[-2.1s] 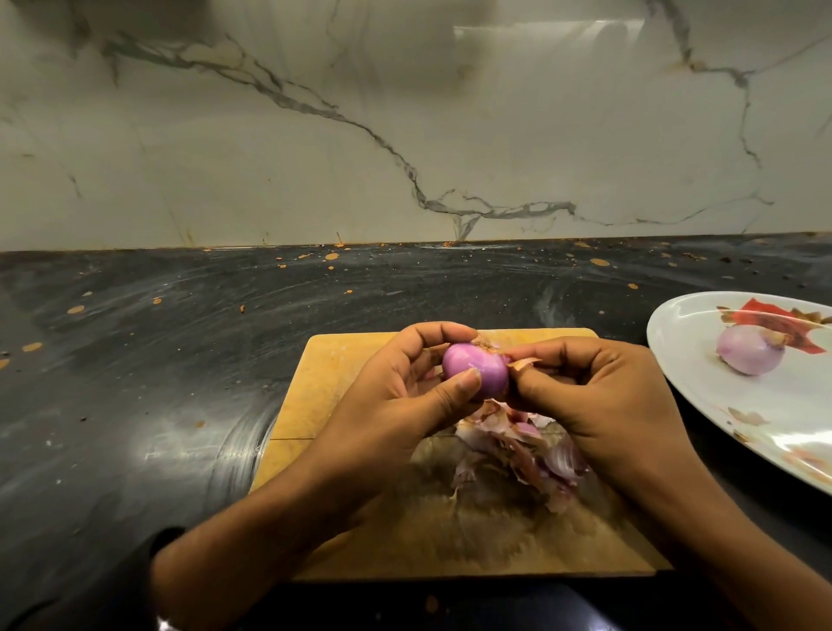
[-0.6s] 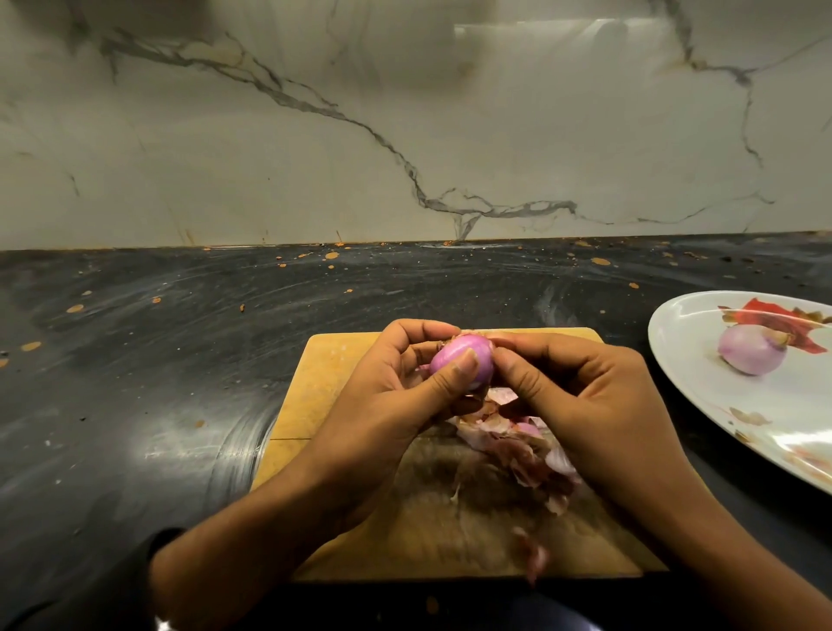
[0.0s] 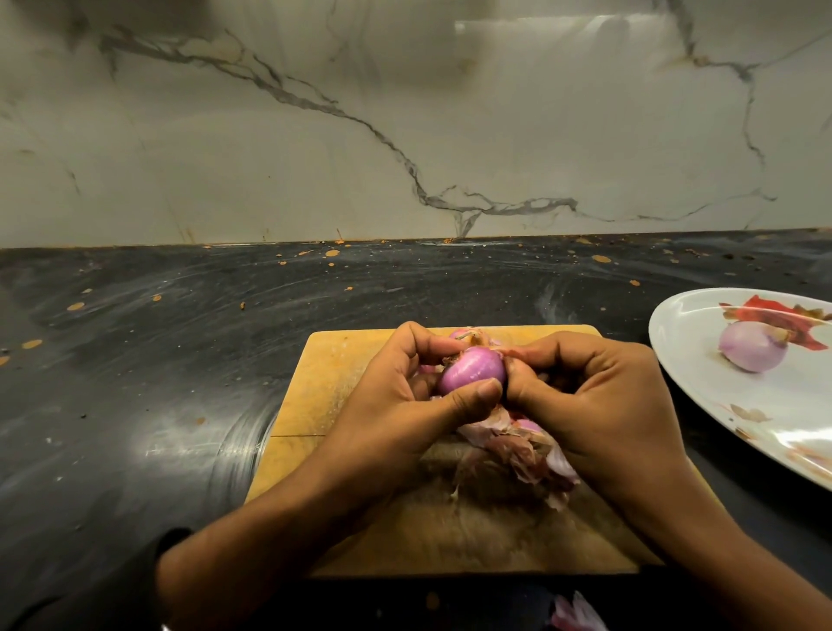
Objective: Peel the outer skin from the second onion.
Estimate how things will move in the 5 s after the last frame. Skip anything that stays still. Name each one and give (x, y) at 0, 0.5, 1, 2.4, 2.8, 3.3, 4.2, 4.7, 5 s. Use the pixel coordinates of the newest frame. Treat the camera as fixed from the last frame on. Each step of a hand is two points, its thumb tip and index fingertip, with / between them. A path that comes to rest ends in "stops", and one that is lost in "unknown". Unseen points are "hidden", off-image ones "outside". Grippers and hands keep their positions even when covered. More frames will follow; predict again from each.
small red onion: (472, 372) (474, 363) (474, 358) (467, 346) (473, 352) (461, 349) (451, 340) (466, 344) (462, 349)
left hand: (491, 404)/(469, 357) (476, 367)/(481, 335) (462, 357)/(479, 329) (468, 355)/(489, 314) (495, 391)/(494, 309) (483, 378)/(481, 310) (429, 316)/(456, 303) (468, 358)/(468, 324) (483, 381)/(485, 313)
right hand: (498, 371)/(498, 364) (520, 345)/(513, 327) (509, 351)/(494, 337) (506, 354)/(490, 334) (508, 347)/(493, 351) (497, 355)/(475, 343) (494, 368)/(487, 368) (508, 355)/(501, 333) (495, 367)/(488, 331)

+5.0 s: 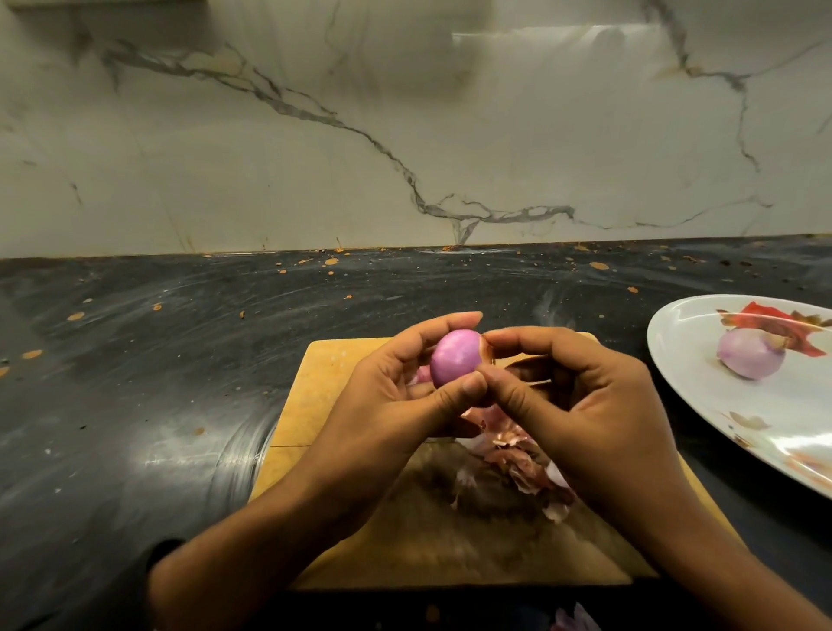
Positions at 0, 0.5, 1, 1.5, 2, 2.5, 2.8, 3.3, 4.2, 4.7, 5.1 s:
small red onion: (460, 359) (461, 366) (476, 384) (467, 369) (473, 377) (465, 359) (461, 359) (463, 360) (467, 364) (469, 370) (462, 362)
left hand: (482, 391)/(483, 323) (478, 397)/(476, 335) (496, 425)/(488, 353) (486, 408)/(483, 336) (494, 419)/(488, 347) (471, 378)/(472, 323) (466, 373)/(472, 329) (476, 383)/(471, 329) (480, 400)/(478, 336) (482, 411)/(476, 338) (468, 387)/(470, 327)
right hand: (493, 377)/(486, 341) (492, 377)/(486, 372) (505, 372)/(491, 362) (506, 363)/(485, 346) (501, 373)/(493, 364) (522, 359)/(514, 356) (508, 359)/(495, 340) (509, 360)/(494, 342) (506, 368)/(491, 341) (506, 367)/(495, 348) (502, 374)/(487, 342)

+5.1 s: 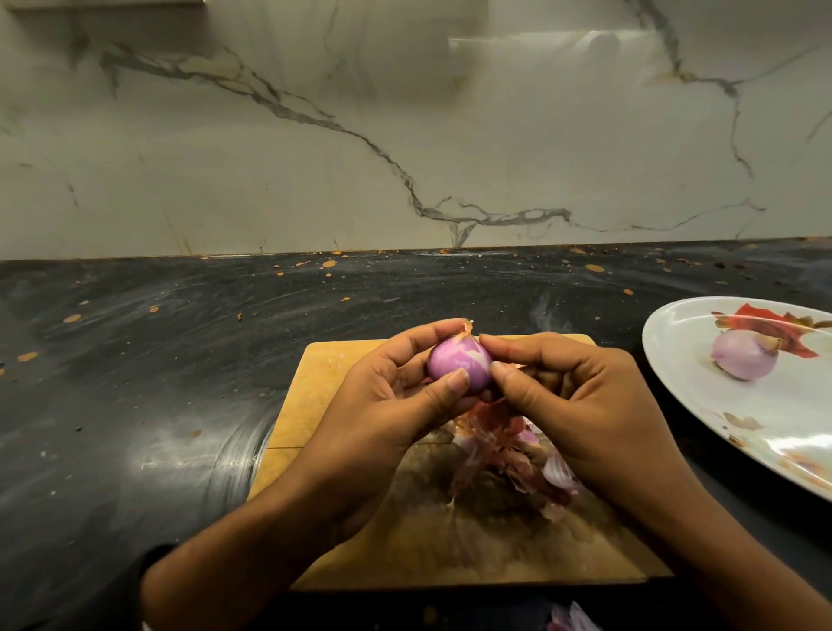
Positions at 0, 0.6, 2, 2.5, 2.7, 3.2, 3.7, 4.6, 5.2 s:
small red onion: (459, 363) (460, 366) (474, 377) (457, 357) (459, 359) (463, 362) (467, 374) (476, 381) (467, 371)
left hand: (465, 388)/(467, 328) (467, 390)/(468, 334) (488, 419)/(481, 345) (459, 371)/(461, 327) (456, 368)/(462, 328) (474, 397)/(470, 329) (480, 417)/(476, 337) (494, 428)/(488, 350) (483, 414)/(475, 337)
right hand: (498, 375)/(483, 344) (494, 377)/(482, 350) (499, 373)/(501, 368) (494, 372)/(485, 344) (498, 369)/(487, 343) (497, 370)/(487, 347) (503, 369)/(491, 350) (507, 373)/(503, 369) (504, 354)/(490, 349)

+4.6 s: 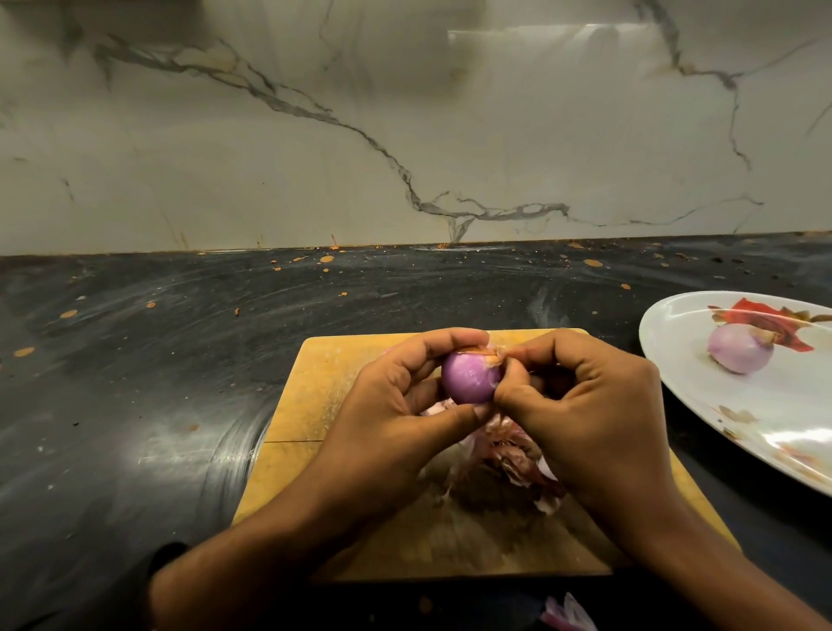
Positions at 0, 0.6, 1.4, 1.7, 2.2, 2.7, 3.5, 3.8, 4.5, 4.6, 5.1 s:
small red onion: (472, 375) (463, 364) (467, 379) (471, 371) (461, 346) (454, 354) (460, 368) (469, 367) (468, 362) (462, 367) (464, 360)
left hand: (490, 421)/(484, 344) (478, 408)/(471, 331) (491, 429)/(476, 348) (487, 417)/(476, 338) (448, 356)/(460, 312) (433, 347)/(461, 316) (475, 397)/(470, 338) (480, 398)/(476, 337) (474, 383)/(476, 326) (475, 387)/(477, 331) (462, 373)/(471, 324)
right hand: (503, 367)/(498, 363) (500, 348)/(486, 343) (488, 374)/(495, 379) (507, 359)/(509, 361) (537, 356)/(505, 386) (495, 356)/(488, 345) (495, 369)/(489, 362) (501, 366)/(500, 363) (505, 349)/(503, 347) (504, 352)/(499, 350) (517, 340)/(513, 349)

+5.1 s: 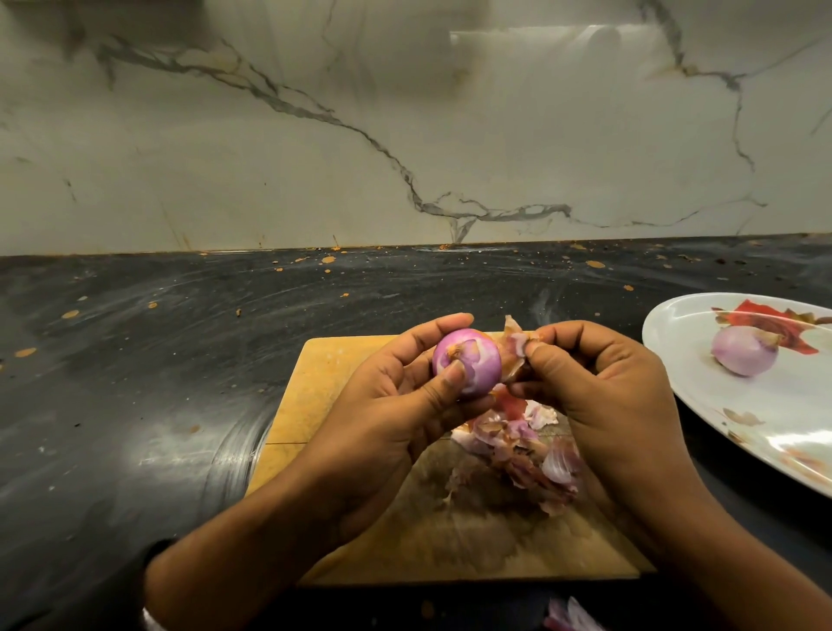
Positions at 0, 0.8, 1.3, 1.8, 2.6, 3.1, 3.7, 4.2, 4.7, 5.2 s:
small red onion: (467, 362) (466, 363) (474, 360) (460, 351) (456, 346) (460, 355) (464, 364) (476, 369) (465, 356) (471, 363)
left hand: (465, 375)/(474, 325) (476, 388)/(480, 330) (458, 359)/(480, 337) (452, 358)/(466, 325) (429, 340)/(473, 336) (436, 345)/(474, 329) (458, 360)/(472, 347) (484, 382)/(485, 345) (472, 382)/(468, 325) (476, 398)/(478, 327)
right hand: (520, 342)/(516, 351) (537, 348)/(516, 328) (549, 345)/(512, 357) (493, 361)/(487, 353) (513, 344)/(504, 386) (493, 360)/(490, 338) (487, 365)/(493, 361) (510, 353)/(500, 342) (507, 358)/(495, 341) (506, 359)/(501, 348)

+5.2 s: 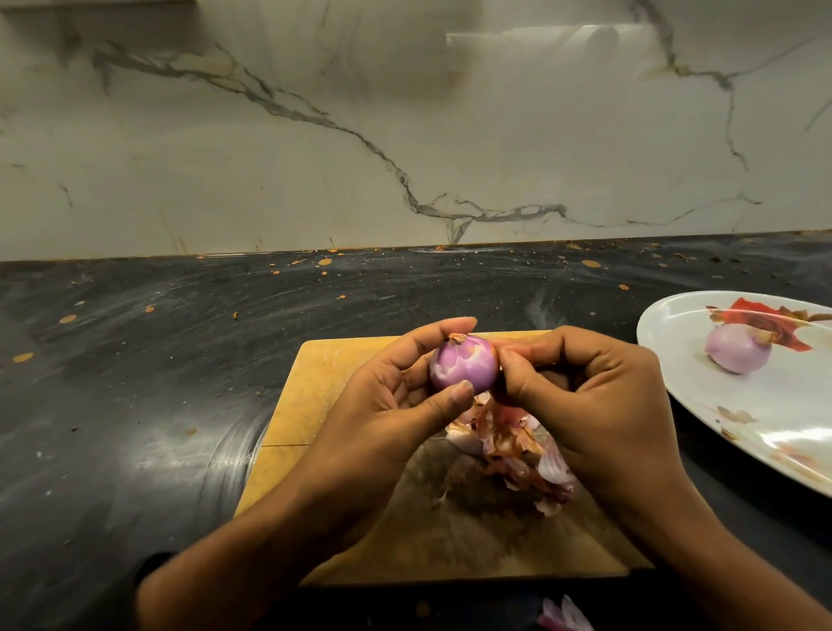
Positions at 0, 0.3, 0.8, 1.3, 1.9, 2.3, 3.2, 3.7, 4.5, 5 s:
small red onion: (464, 364) (457, 359) (463, 373) (455, 363) (455, 355) (446, 370) (457, 372) (463, 358) (451, 354) (451, 354)
left hand: (469, 398)/(471, 328) (465, 399)/(465, 325) (480, 418)/(474, 347) (477, 404)/(465, 332) (475, 390)/(450, 331) (478, 420)/(454, 341) (488, 423)/(465, 336) (464, 377)/(466, 324) (456, 369)/(456, 323) (453, 369)/(459, 324)
right hand: (499, 359)/(494, 348) (498, 358)/(485, 349) (488, 374)/(488, 377) (504, 353)/(500, 351) (505, 350)/(496, 357) (480, 371)/(476, 358) (498, 366)/(499, 372) (509, 370)/(510, 370) (478, 371)/(478, 352) (480, 364)/(475, 369)

